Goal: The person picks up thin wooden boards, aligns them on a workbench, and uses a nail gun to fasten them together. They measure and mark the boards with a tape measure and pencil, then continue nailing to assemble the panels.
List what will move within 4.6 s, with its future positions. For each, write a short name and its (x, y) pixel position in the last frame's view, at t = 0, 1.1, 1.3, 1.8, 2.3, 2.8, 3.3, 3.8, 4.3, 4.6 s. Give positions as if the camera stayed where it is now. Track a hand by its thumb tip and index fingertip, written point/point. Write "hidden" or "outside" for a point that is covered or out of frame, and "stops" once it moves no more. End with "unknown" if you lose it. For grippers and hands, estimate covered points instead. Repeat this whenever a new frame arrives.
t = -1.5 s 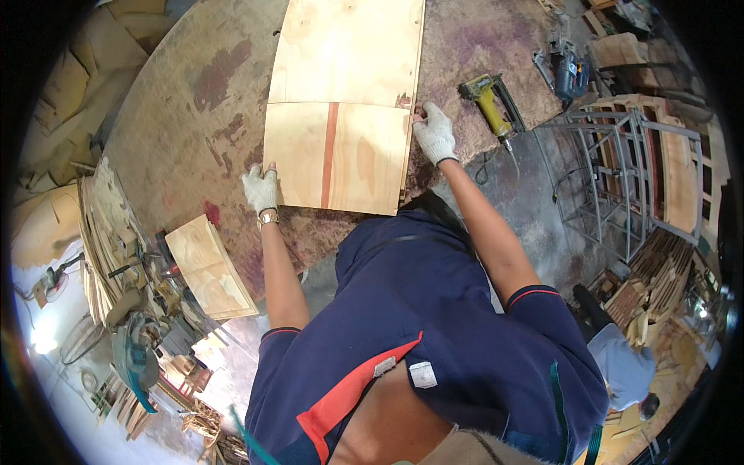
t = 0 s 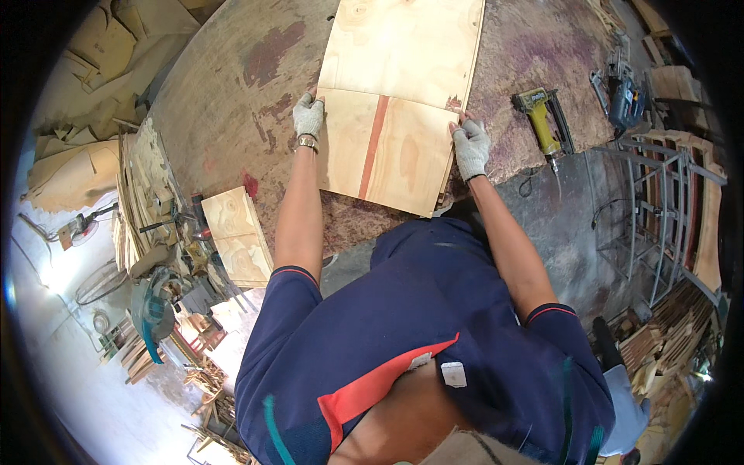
yellow and black nail gun: (543, 119) (543, 119) (543, 119) (543, 119) (543, 119) (543, 119) (543, 119) (534, 104) (346, 70) (335, 74)
left hand: (323, 97)/(318, 86) (386, 117)/(376, 90) (387, 116)/(375, 91) (395, 116)/(380, 95) (403, 118)/(385, 94) (405, 117)/(387, 95) (403, 118)/(386, 99) (407, 114)/(390, 96) (413, 113)/(399, 94) (415, 108)/(404, 96)
right hand: (452, 125)/(456, 122) (455, 126)/(460, 116) (457, 128)/(461, 119) (457, 128)/(462, 118) (464, 130)/(467, 121) (465, 128)/(470, 118) (465, 130)/(470, 121) (534, 122)/(555, 94) (356, 75)/(354, 62) (343, 77)/(343, 67)

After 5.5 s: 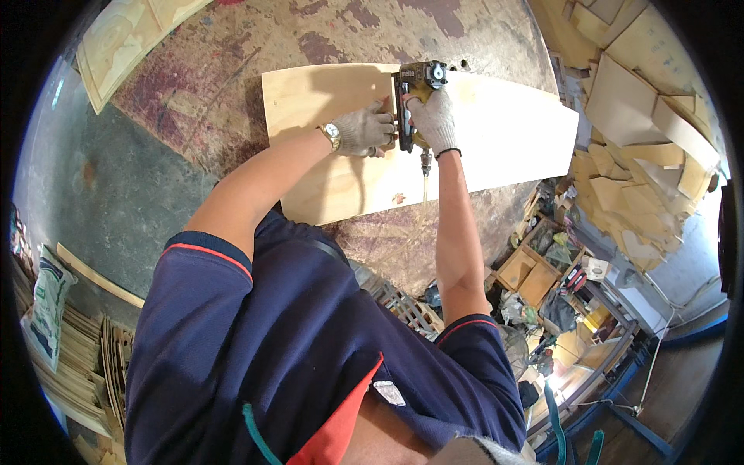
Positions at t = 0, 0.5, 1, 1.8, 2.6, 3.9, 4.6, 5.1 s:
yellow and black nail gun: (416, 95) (416, 115) (416, 141) (413, 188) (411, 205) (414, 201) (415, 174) (420, 151)
left hand: (377, 155)/(385, 141) (368, 156)/(365, 143) (368, 144)/(361, 136) (368, 130)/(359, 128) (367, 122)/(359, 120) (365, 129)/(360, 124) (364, 132)/(360, 128) (363, 135)/(360, 129)
right hand: (407, 99)/(417, 91) (410, 122)/(419, 108) (409, 147)/(416, 131) (407, 189)/(411, 176) (402, 206)/(411, 197) (403, 204)/(409, 198) (403, 177)/(410, 168) (407, 152)/(411, 144)

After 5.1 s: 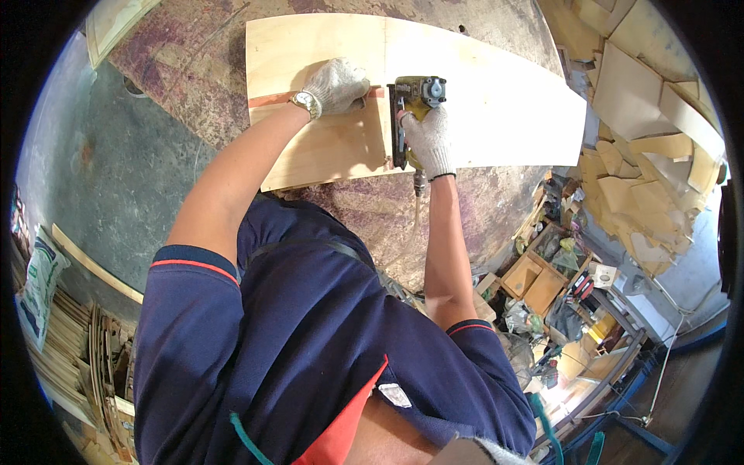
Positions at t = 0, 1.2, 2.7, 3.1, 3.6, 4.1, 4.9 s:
yellow and black nail gun: (415, 105) (407, 140) (346, 114) (359, 134) stops
left hand: (355, 99)/(351, 92) (369, 149)/(373, 125) unknown
right hand: (401, 111)/(406, 105) (393, 134)/(401, 137) (339, 106)/(359, 98) (347, 133)/(371, 128) stops

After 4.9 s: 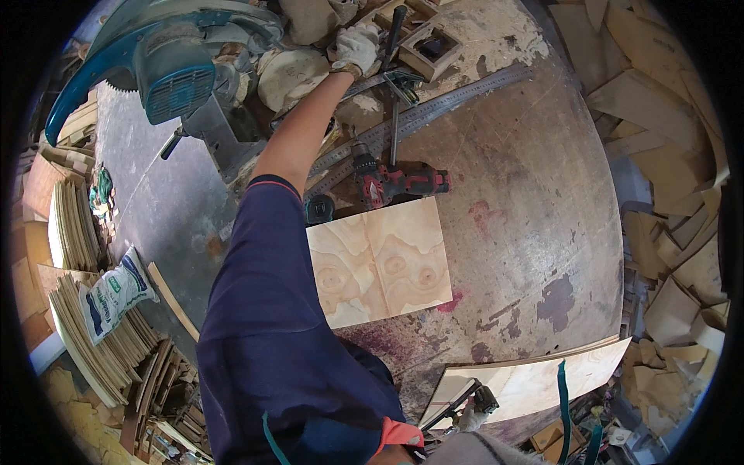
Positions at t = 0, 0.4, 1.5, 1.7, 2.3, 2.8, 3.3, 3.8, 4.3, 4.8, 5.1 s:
yellow and black nail gun: (473, 400) (471, 400) (487, 433) (492, 424) (447, 386) (435, 386) (437, 378) (440, 377) stops
metal staple strip: hidden hidden (465, 392) (465, 388) (465, 379) (454, 389) (447, 378) (448, 375) (455, 369) hidden hidden
left hand: (367, 44)/(362, 39) (360, 50)/(351, 45) (455, 386)/(460, 371) (446, 425)/(435, 422) (437, 398)/(431, 397) (419, 420)/(424, 418) (431, 421)/(435, 420) (434, 421)/(436, 422) (439, 420)/(439, 421) stops
right hand: (469, 397)/(480, 394) (470, 396)/(485, 389) (493, 431)/(492, 426) (503, 423)/(497, 414) (465, 384)/(472, 380) (457, 396)/(455, 393) (445, 382)/(451, 380) (440, 379)/(451, 378) (455, 371)/(460, 366) (450, 363)/(459, 357) (450, 363)/(458, 359)

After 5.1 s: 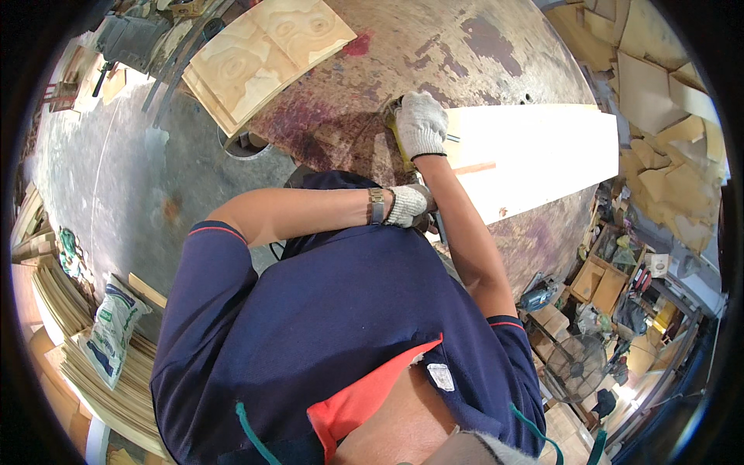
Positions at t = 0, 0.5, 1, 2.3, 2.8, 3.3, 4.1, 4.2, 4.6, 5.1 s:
yellow and black nail gun: (398, 131) (406, 138) (407, 125) (406, 144) (406, 144) (406, 144) (408, 139) (403, 134) (400, 129) (390, 127)
metal staple strip: (452, 138) (452, 138) (452, 138) (425, 141) hidden hidden hidden hidden hidden hidden
short metal staple strip: hidden hidden hidden hidden (435, 196) (418, 145) hidden hidden hidden hidden
left hand: (443, 204)/(449, 208) (441, 204)/(436, 213) (442, 171)/(439, 181) (433, 190)/(437, 203) (432, 203)/(432, 203) (436, 203)/(439, 206) (440, 188)/(438, 198) (433, 172)/(424, 187) (415, 137)/(383, 152) (396, 83)/(393, 86)
right hand: (402, 110)/(409, 107) (405, 104)/(416, 104) (462, 140)/(467, 136) (426, 141)/(438, 142) (427, 196)/(434, 198) (418, 146)/(422, 145) (434, 149)/(426, 158) (426, 164)/(409, 177) (407, 160)/(395, 163) (416, 138)/(389, 155)

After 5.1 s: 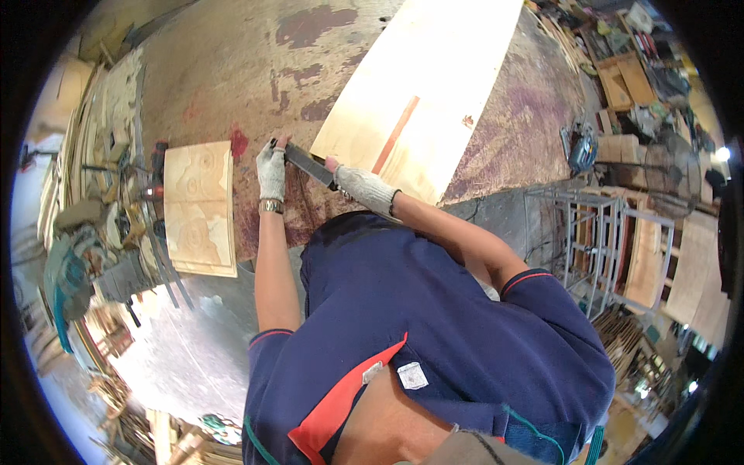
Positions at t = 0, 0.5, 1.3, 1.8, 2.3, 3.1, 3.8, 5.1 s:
yellow and black nail gun: (312, 167) (302, 165) (486, 130) (487, 129) (482, 125) (464, 115) (448, 99) (407, 76)
left hand: (284, 136)/(288, 137) (272, 133)/(283, 135) (339, 125)/(313, 121) (363, 107)/(329, 103) (369, 110)/(328, 103) (372, 111)/(331, 106) (373, 109)/(331, 104) (368, 117)/(331, 104)
right hand: (325, 161)/(331, 187) (309, 151)/(311, 172) (464, 145)/(469, 133) (485, 141)/(487, 130) (480, 136)/(482, 125) (465, 127)/(470, 123) (444, 107)/(446, 102) (404, 84)/(404, 78)

